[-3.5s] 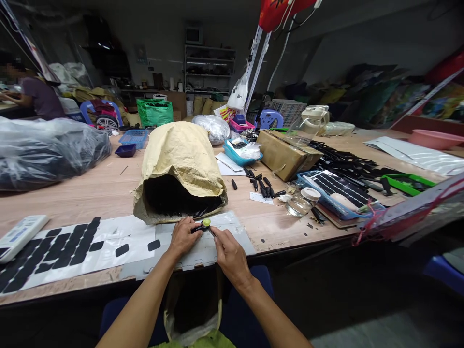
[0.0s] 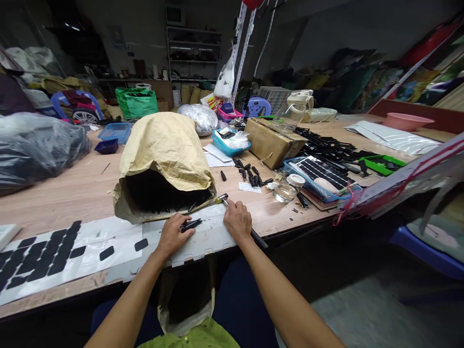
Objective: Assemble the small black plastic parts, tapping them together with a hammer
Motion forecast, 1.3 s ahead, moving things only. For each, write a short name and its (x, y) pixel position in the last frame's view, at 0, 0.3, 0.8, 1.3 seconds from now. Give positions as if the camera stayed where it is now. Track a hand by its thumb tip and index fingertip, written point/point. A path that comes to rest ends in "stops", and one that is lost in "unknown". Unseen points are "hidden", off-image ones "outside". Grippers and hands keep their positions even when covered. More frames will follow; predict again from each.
small hammer with yellow tip: (241, 221) (239, 222) (218, 246) (212, 248)
right hand: (230, 209)/(229, 202) (230, 210)/(226, 200) (210, 233)/(204, 220) (204, 235)/(196, 224)

